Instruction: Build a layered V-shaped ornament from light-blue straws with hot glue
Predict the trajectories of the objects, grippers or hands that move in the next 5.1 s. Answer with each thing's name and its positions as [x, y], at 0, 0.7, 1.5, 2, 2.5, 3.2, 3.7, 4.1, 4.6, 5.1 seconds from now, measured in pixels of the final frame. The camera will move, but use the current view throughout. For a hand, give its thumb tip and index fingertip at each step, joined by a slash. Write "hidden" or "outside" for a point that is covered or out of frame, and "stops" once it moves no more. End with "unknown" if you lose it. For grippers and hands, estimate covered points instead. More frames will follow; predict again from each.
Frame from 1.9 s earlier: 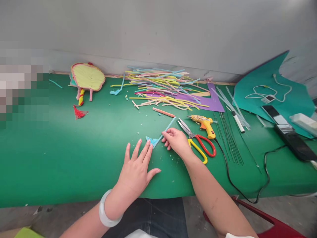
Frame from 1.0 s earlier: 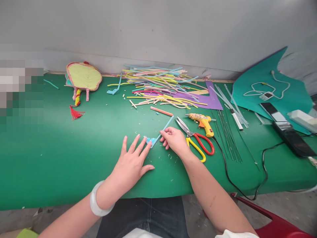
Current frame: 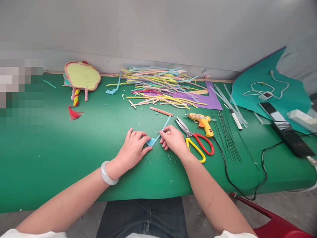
left hand: [150, 147]/[150, 140] [150, 146]/[151, 140] [150, 145]/[150, 140] [150, 145]/[150, 140] [149, 147]/[150, 136] [146, 144]/[146, 136] [142, 139]/[143, 139] [141, 139]/[143, 140] [142, 139]/[144, 135] [142, 138]/[146, 138]
right hand: [159, 132]/[162, 133] [160, 130]/[162, 131] [160, 129]/[162, 131] [163, 127]/[165, 128] [153, 147]/[151, 137] [152, 147]/[151, 139] stops

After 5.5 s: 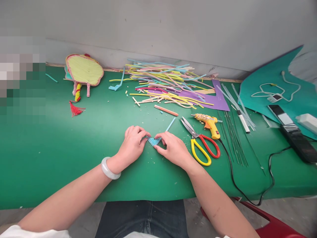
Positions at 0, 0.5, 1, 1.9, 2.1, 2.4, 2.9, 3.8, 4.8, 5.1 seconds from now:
left hand: [146, 137]/[150, 137] [146, 137]/[150, 136] [146, 137]/[150, 135] [156, 165]/[157, 141] unknown
right hand: [156, 146]/[156, 140] [155, 146]/[155, 140] [155, 146]/[155, 141] [156, 146]/[156, 140] [156, 145]/[155, 140] [156, 145]/[155, 140] [165, 139]/[159, 137] [157, 147]/[156, 139] stops

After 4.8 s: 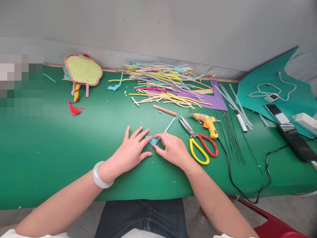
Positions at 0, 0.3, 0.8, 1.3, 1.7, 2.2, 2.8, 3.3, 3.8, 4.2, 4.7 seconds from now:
left hand: [151, 153]/[153, 138] [151, 153]/[152, 138] [150, 153]/[153, 138] [149, 153]/[153, 137] [151, 166]/[154, 143] [151, 164]/[154, 143] [151, 161]/[154, 139] [153, 168]/[157, 143] [152, 168]/[157, 143] [151, 162]/[154, 134] [153, 157]/[154, 132]
right hand: [155, 145]/[155, 139] [154, 145]/[155, 139] [154, 145]/[155, 139] [160, 144]/[155, 139] [165, 144]/[154, 145] [163, 144]/[154, 146] [163, 143]/[153, 144] [167, 141]/[156, 140] [170, 139]/[159, 138] [157, 145]/[155, 136] [155, 146]/[153, 137]

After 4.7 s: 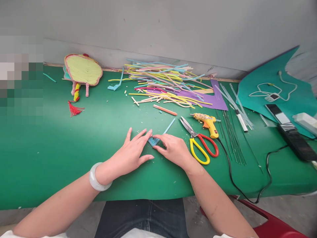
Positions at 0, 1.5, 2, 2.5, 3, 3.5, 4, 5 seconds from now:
right hand: [155, 146]/[153, 137] [154, 144]/[154, 138] [154, 144]/[154, 138] [154, 143]/[154, 138] [154, 144]/[154, 138] [163, 139]/[158, 135] [167, 144]/[155, 141] [171, 140]/[159, 137]

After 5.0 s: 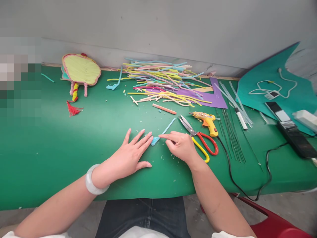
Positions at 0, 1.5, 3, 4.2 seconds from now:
red and yellow scissors: [196, 136] [196, 137] [191, 155] [182, 154]
left hand: [152, 165]/[156, 139] [141, 140]/[144, 133] [155, 160]/[157, 148] [154, 161]/[157, 148]
right hand: [170, 139]/[159, 136] [196, 132]/[196, 138] [182, 160]/[190, 162] [173, 158]/[189, 161]

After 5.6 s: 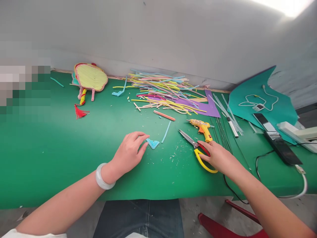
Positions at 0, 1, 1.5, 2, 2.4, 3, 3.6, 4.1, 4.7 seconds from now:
light-blue straw: [166, 132] [166, 133] [146, 138] [152, 139] [153, 143] [157, 142] [154, 147] stops
left hand: [147, 144]/[150, 138] [145, 140]/[144, 137] [147, 138]/[146, 138] [149, 138]/[146, 141] [152, 142]/[150, 145] [141, 133]/[140, 131] [152, 163]/[153, 151] stops
right hand: [200, 154]/[198, 144] [171, 133]/[168, 135] [152, 141]/[151, 143] [159, 141]/[157, 141] [157, 146]/[156, 146] [160, 143]/[159, 145] [157, 150]/[157, 152] [161, 154]/[162, 150] [162, 151]/[161, 151]

